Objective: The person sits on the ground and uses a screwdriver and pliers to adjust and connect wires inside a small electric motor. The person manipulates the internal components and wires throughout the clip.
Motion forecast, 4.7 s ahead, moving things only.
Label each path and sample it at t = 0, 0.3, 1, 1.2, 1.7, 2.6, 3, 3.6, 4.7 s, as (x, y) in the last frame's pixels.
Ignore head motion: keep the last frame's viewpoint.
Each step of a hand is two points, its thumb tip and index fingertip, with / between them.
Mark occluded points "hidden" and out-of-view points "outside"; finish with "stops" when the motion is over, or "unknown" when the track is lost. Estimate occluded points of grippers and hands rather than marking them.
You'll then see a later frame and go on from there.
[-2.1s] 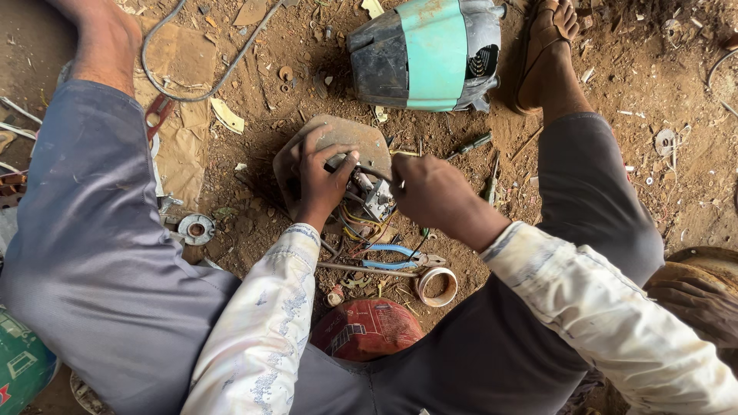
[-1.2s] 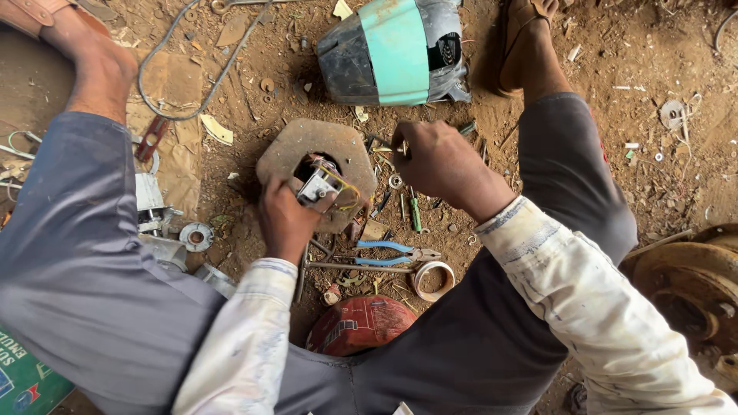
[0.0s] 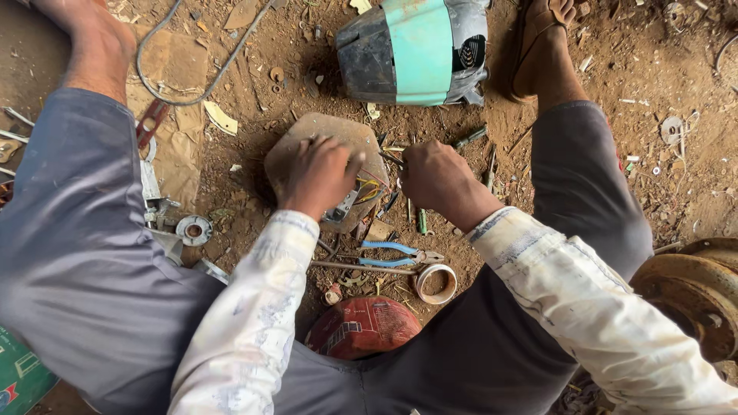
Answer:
small electric motor with wires: (339, 194) (343, 181) (340, 177) (338, 177) (336, 175) (335, 176) (335, 173) (336, 177) (339, 178)
dark long-nose pliers: (395, 160) (383, 170) (377, 179) (374, 178) (374, 175) (372, 177) (372, 176) (365, 173) (366, 173)
left hand: (361, 156)/(352, 152) (373, 188)/(345, 172) (358, 173)/(344, 172) (344, 176)/(337, 171) (344, 179)/(339, 165) (341, 179)/(336, 166) (340, 178)/(335, 165) (346, 176)/(329, 151) (356, 179)/(331, 150)
right hand: (406, 168)/(415, 178) (401, 171)/(402, 182) (393, 182)/(400, 193) (395, 181)/(401, 189) (394, 180)/(397, 189) (394, 181)/(397, 188) (394, 181)/(397, 188) (382, 177)/(388, 184) (375, 174)/(385, 189)

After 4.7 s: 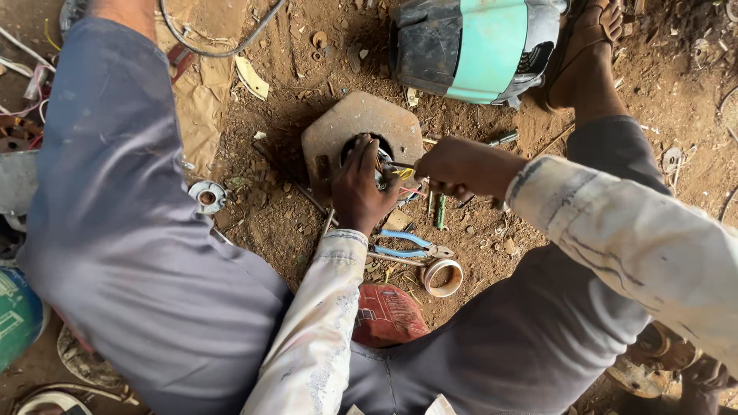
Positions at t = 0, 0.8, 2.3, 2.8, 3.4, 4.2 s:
small electric motor with wires: (377, 168) (377, 169) (362, 179) (356, 185) (358, 187) (369, 178)
dark long-nose pliers: (407, 167) (393, 168) (447, 159) (460, 149) (451, 149) (456, 140)
left hand: (395, 171)/(375, 137) (394, 169)/(375, 139) (378, 148)/(380, 150) (371, 160)/(368, 159) (374, 157)/(375, 155) (368, 151)/(369, 143)
right hand: (417, 171)/(424, 187) (422, 184)/(425, 182) (458, 167)/(477, 173) (459, 155)/(484, 171) (455, 152)/(478, 168) (460, 145)/(480, 163)

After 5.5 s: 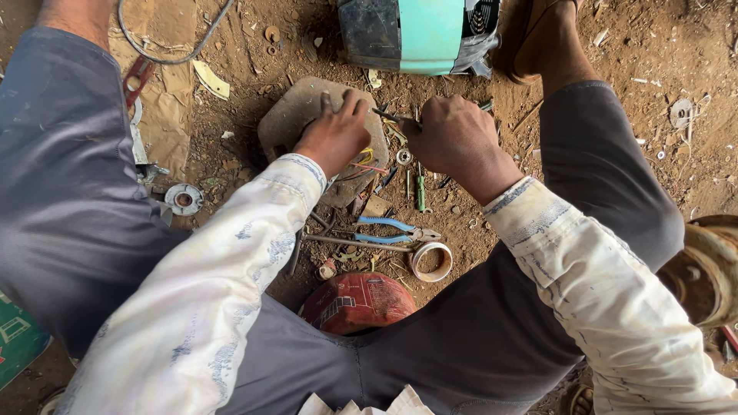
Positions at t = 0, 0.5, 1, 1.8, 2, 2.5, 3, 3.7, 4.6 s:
left hand: (336, 141)/(336, 145) (342, 148)/(347, 149) (342, 145)/(342, 143) (343, 151)/(341, 157) stops

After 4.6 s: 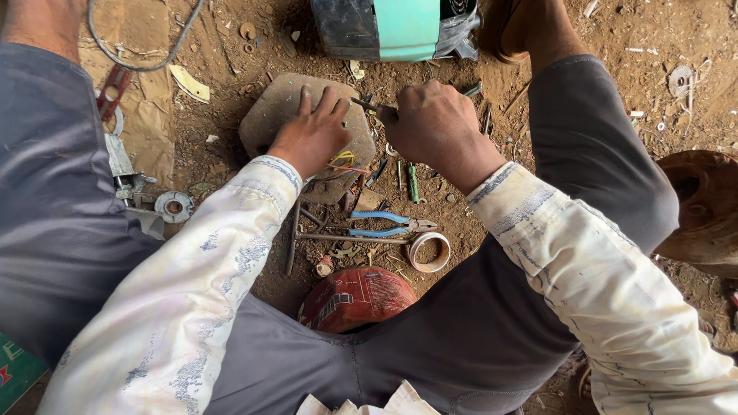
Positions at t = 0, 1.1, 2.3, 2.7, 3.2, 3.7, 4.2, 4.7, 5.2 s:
small electric motor with wires: (316, 174) (315, 170) (319, 162) (318, 159) (310, 147) (310, 141) stops

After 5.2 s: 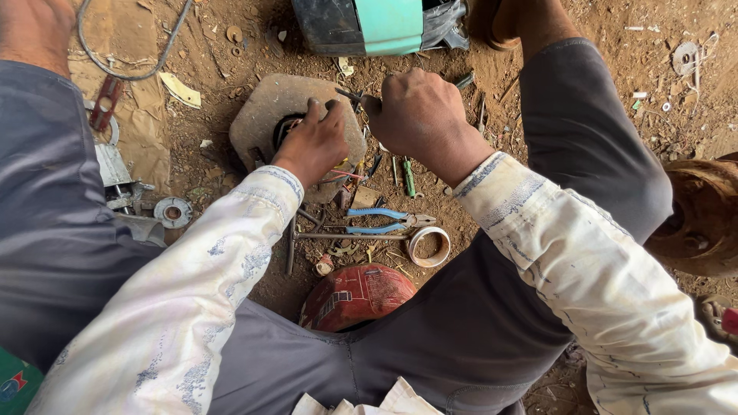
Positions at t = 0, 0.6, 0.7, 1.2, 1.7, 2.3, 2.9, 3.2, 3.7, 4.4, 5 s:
small electric motor with wires: (300, 137) (303, 142) (303, 143) (304, 146) (304, 146) (302, 142) (302, 139) (307, 170) (313, 142) stops
dark long-nose pliers: (362, 99) (356, 78) (350, 77) (339, 83) (333, 84) (332, 82) (285, 44) (301, 23) (354, 126) (344, 141) (339, 143)
left hand: (319, 146)/(314, 145) (326, 151)/(332, 152) (330, 145)/(334, 150) (340, 138)/(341, 146) (346, 137)/(346, 143) (342, 134)/(342, 139) (368, 121)/(365, 120) (322, 137)/(333, 125) (322, 157)/(306, 119) (317, 150)/(311, 130) (323, 153)/(307, 132)
right hand: (368, 100)/(399, 109) (362, 79)/(398, 105) (354, 79)/(391, 106) (344, 82)/(374, 102) (338, 86)/(368, 96) (338, 84)/(369, 96) (297, 30)/(323, 57) (307, 40)/(351, 58) (358, 123)/(384, 139) (349, 140)/(374, 152) (346, 143)/(368, 152)

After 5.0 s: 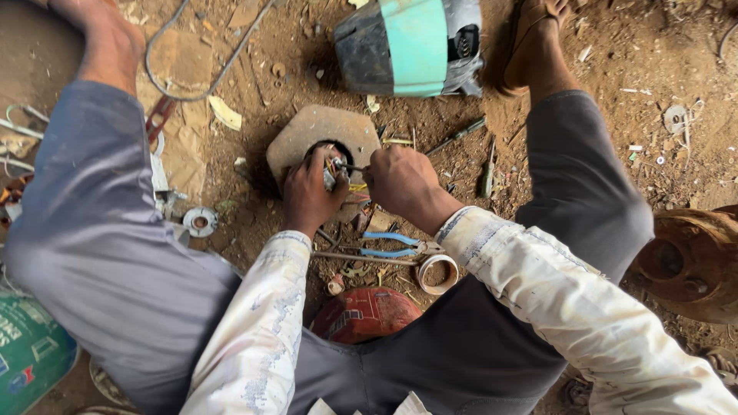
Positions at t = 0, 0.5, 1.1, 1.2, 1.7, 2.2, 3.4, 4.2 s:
dark long-nose pliers: (361, 169) (359, 168) (354, 168) (354, 168) (349, 166) (339, 167) (344, 177) (340, 169)
left hand: (343, 177)/(331, 157) (343, 179)/(327, 157) (340, 176)/(325, 155) (341, 176)/(324, 153) (345, 178)/(322, 153) (337, 174)/(325, 157) (343, 177)/(312, 147) (339, 176)/(309, 144)
right hand: (368, 170)/(387, 180) (369, 169)/(388, 182) (367, 168)/(387, 184) (367, 167)/(387, 184) (360, 165)/(375, 182) (356, 178)/(363, 179) (358, 199)/(369, 194) (351, 179)/(357, 179)

